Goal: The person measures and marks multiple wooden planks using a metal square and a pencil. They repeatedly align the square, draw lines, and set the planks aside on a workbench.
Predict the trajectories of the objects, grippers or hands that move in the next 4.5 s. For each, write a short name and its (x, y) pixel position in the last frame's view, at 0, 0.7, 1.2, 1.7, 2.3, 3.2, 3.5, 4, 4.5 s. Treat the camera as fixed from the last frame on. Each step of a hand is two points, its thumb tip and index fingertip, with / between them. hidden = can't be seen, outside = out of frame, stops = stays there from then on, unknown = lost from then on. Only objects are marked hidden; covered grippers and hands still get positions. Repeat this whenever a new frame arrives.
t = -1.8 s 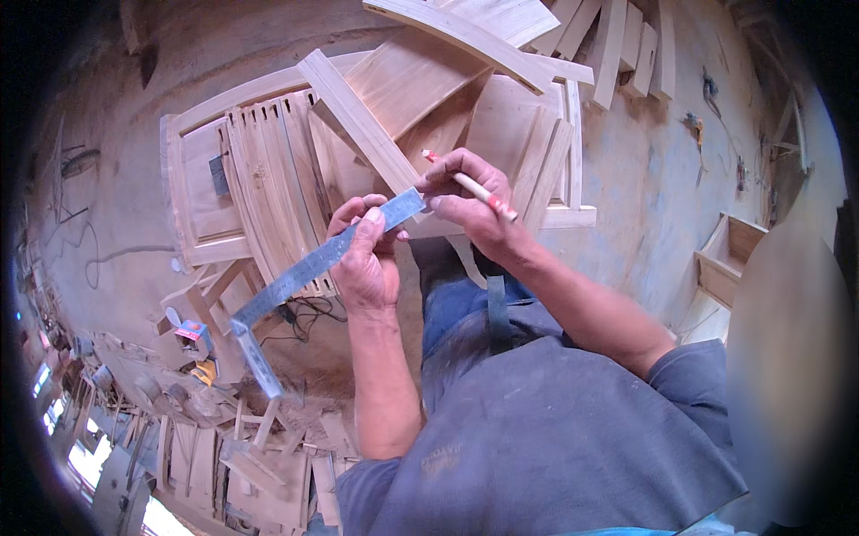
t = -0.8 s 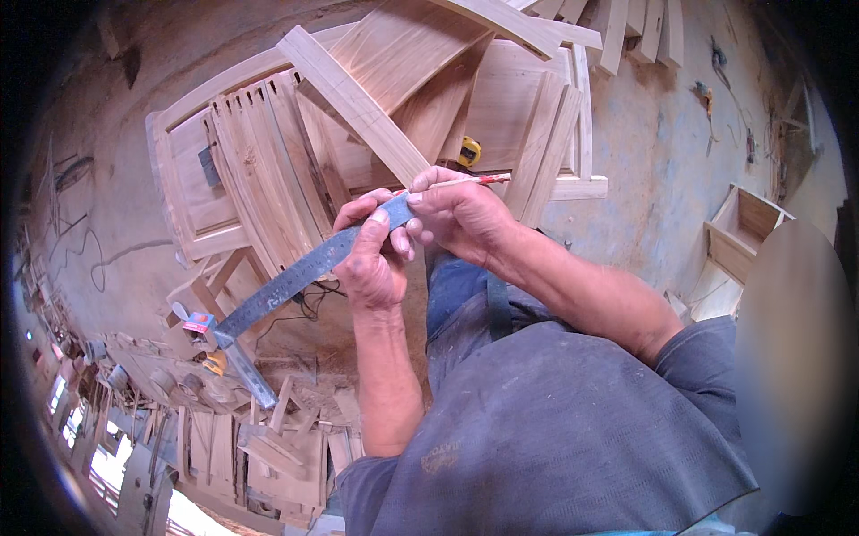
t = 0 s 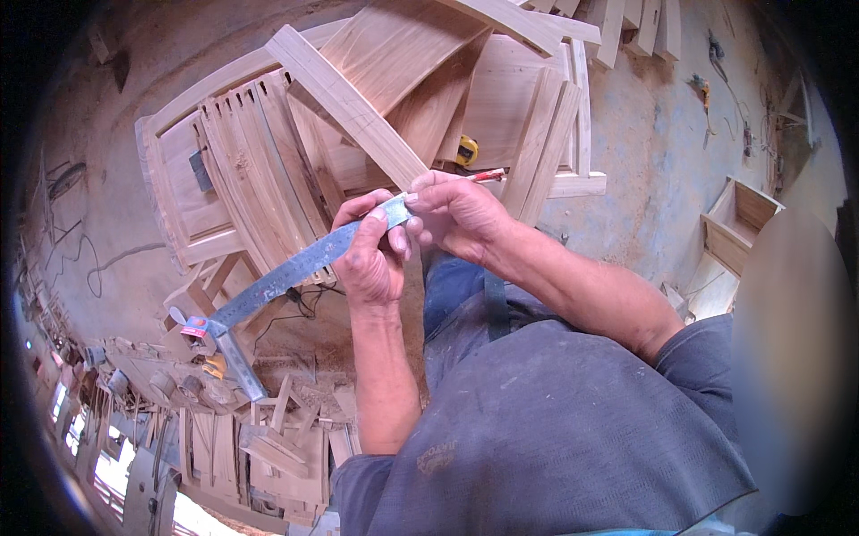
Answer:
metal try square: (290, 273) (293, 277) (294, 282) (292, 281) (261, 227) (251, 193) (251, 192) (246, 188) (286, 221)
red and white pencil: (470, 178) (471, 181) (470, 187) (467, 186) (410, 161) (384, 147) (367, 124) (349, 116) (393, 161)
light wooden plank: (349, 106) (349, 106) (349, 106) (349, 106) (342, 105) (316, 111) (320, 109) stops
left hand: (376, 216)/(373, 197) (376, 219)/(380, 202) (379, 225)/(374, 208) (377, 221)/(373, 209) (313, 154)/(303, 151) (299, 123)/(285, 119) (300, 123)/(284, 117) (296, 121)/(282, 113) (340, 159)/(323, 150)
right hand: (413, 199)/(415, 193) (415, 205)/(417, 197) (413, 211)/(418, 203) (411, 208)/(416, 202) (399, 181)/(394, 141) (358, 162)/(353, 130) (341, 123)/(335, 107) (326, 120)/(325, 108) (370, 154)/(365, 144)

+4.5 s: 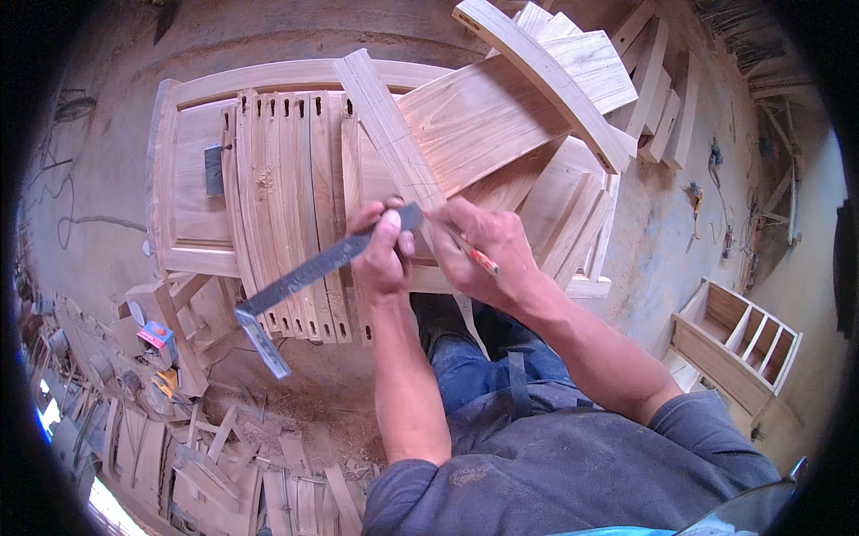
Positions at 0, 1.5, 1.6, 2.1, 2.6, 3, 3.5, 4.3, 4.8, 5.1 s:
metal try square: (311, 271) (268, 324) (270, 319) (283, 267) (282, 237) (286, 240) (285, 238) (283, 242) (322, 279) (292, 244)
red and white pencil: (464, 245) (476, 158) (492, 196) (492, 203) (493, 209) (494, 215) (462, 213) (426, 182) (479, 231) (464, 239)
left hand: (390, 220)/(376, 203) (330, 272)/(311, 255) (333, 266)/(315, 249) (355, 209)/(340, 193) (350, 175)/(334, 162) (351, 177)/(332, 164) (349, 176)/(331, 161) (353, 175)/(333, 160) (388, 218)/(368, 202) (356, 180)/(335, 164)
right hand: (442, 230)/(438, 217) (490, 154)/(494, 142) (497, 165)/(505, 153) (445, 237)/(461, 177) (517, 177)/(490, 205) (503, 239)/(489, 202) (451, 209)/(443, 183) (404, 180)/(397, 162) (453, 231)/(461, 210) (443, 256)/(457, 213)

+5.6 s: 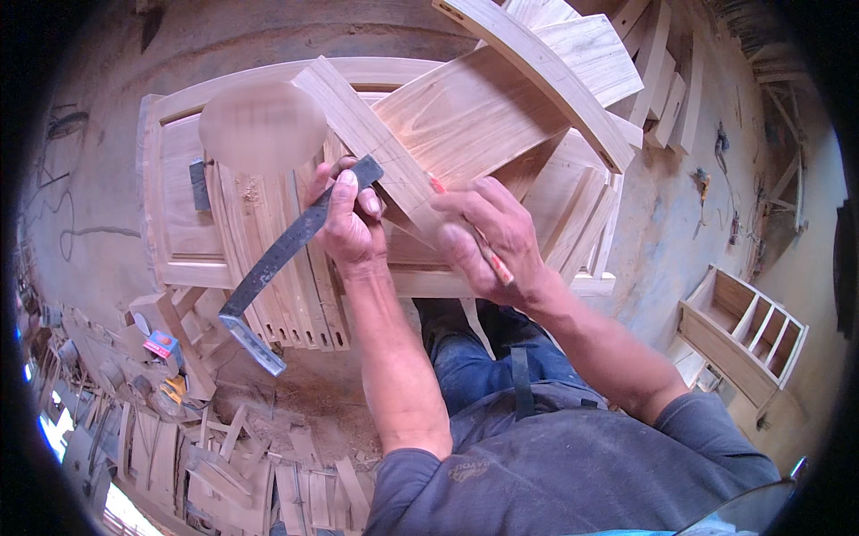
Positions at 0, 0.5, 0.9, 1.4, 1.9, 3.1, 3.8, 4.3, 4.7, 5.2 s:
metal try square: (282, 251) (281, 249) (328, 302) (275, 354) (261, 365) (274, 244) (283, 259) (316, 304) (306, 272) (307, 266)
red and white pencil: (471, 230) (430, 190) (482, 265) (438, 197) (426, 198) (474, 227) (435, 197) (480, 242) (462, 259) (433, 250)
light wooden plank: (395, 167) (397, 169) (397, 169) (384, 172) (409, 180) (400, 167) (402, 173) (406, 175) (404, 179) (396, 174)
left hand: (346, 180)/(322, 164) (344, 179)/(319, 157) (394, 237)/(370, 217) (319, 290)/(289, 276) (300, 308)/(271, 294) (341, 171)/(319, 150) (351, 182)/(325, 163) (387, 232)/(362, 212) (381, 201)/(353, 184) (362, 209)/(349, 194)
right hand: (446, 236)/(444, 198) (405, 188)/(394, 163) (459, 258)/(450, 237) (430, 221)/(431, 172) (417, 203)/(423, 157) (434, 217)/(427, 179) (403, 190)/(391, 169) (457, 253)/(468, 216) (443, 269)/(449, 229) (426, 258)/(418, 226)

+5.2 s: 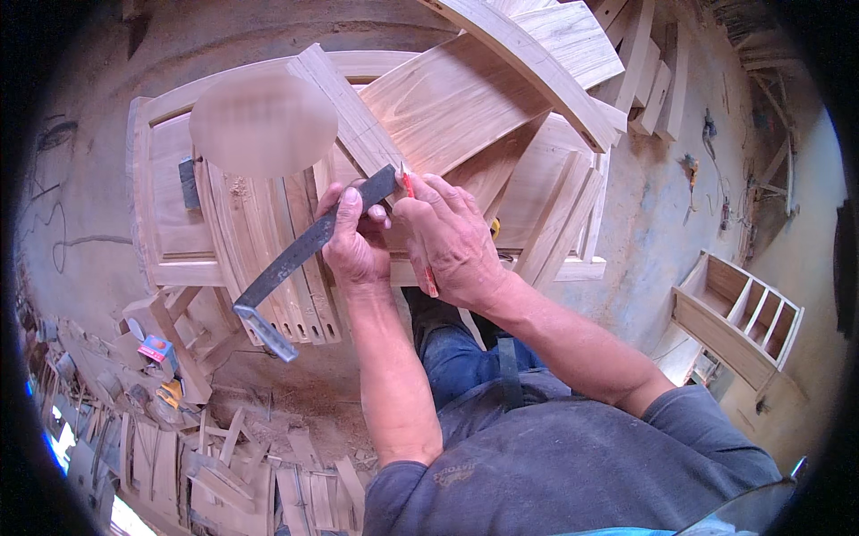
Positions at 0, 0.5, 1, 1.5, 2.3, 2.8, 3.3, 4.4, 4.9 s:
metal try square: (295, 255) (299, 255) (302, 266) (297, 270) (269, 269) (249, 260) (248, 262) (272, 216) (272, 216)
red and white pencil: (419, 232) (433, 232) (444, 248) (441, 252) (429, 246) (410, 247) (412, 245) (438, 235) (513, 176)
light wooden plank: (380, 158) (386, 157) (409, 168) (434, 166) (455, 160) (494, 169) (501, 173) (460, 217) (433, 369)
left hand: (347, 195)/(335, 182) (350, 193)/(337, 186) (362, 205)/(345, 198) (364, 209)/(346, 201) (355, 202)/(336, 195) (343, 195)/(329, 189) (344, 198)/(327, 191) (388, 214)/(403, 203) (385, 269)/(398, 250)
right hand: (412, 240)/(402, 208) (422, 248)/(420, 203) (436, 267)/(439, 214) (443, 269)/(449, 216) (435, 269)/(447, 208) (424, 269)/(442, 205) (428, 268)/(438, 209) (433, 271)/(450, 215) (520, 226)/(543, 182)

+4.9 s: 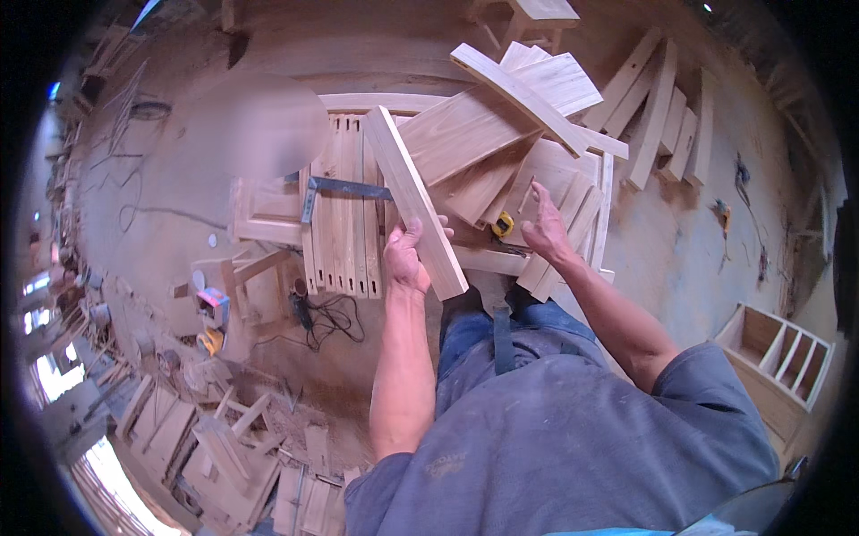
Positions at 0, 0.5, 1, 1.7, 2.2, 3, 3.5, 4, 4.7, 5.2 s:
red and white pencil: (526, 193) (553, 199) stops
light wooden plank: (415, 201) (457, 286) (478, 379) (534, 316) (531, 230) (468, 151) stops
curved light wooden plank: (521, 96) (521, 96) (521, 96) (521, 96) (521, 96) (521, 96) (515, 98) (502, 230) (422, 174) (421, 147)
left hand: (414, 216)/(426, 210) (473, 299)/(467, 272) (503, 388)/(473, 358) outside outside/(493, 533) outside unknown
right hand: (520, 217)/(535, 184) (529, 339)/(513, 311) (540, 402)/(517, 378) (565, 344)/(556, 329) (566, 283)/(553, 270) (535, 185)/(527, 183) (557, 133)/(550, 133) (562, 196)/(544, 186) (546, 220)/(560, 211) (536, 212)/(559, 189)

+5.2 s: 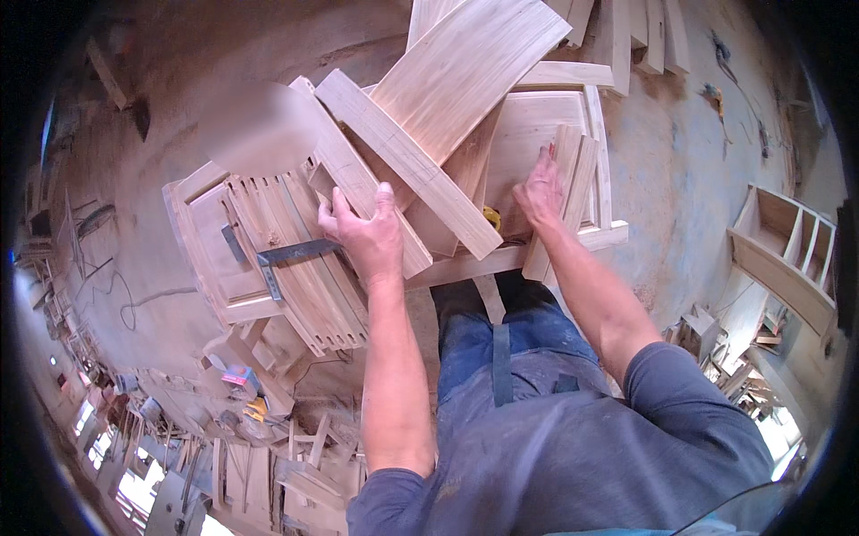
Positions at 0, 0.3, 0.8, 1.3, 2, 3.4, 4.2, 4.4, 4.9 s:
metal try square: (298, 251) (298, 251) (310, 247) (308, 284) (299, 317) (293, 294) (275, 345) (281, 349) (296, 339)
red and white pencil: (552, 153) (552, 153) (553, 154) (554, 152) (538, 151) (434, 202) (425, 249) (431, 259) (443, 263)
left hand: (380, 192)/(332, 193) (312, 244)/(286, 266) (313, 236)/(287, 255) (307, 272)/(303, 267) (317, 317)/(298, 289) (279, 291)/(272, 273) (349, 297)/(341, 283) (358, 301)/(348, 287) (372, 299)/(367, 286)
right hand: (528, 184)/(549, 148) (530, 181)/(545, 147) (521, 182)/(552, 155) (534, 185)/(551, 176) (531, 181)/(541, 177) (412, 230)/(419, 208) (387, 282)/(382, 269) (392, 290)/(392, 290) (409, 294)/(403, 306)

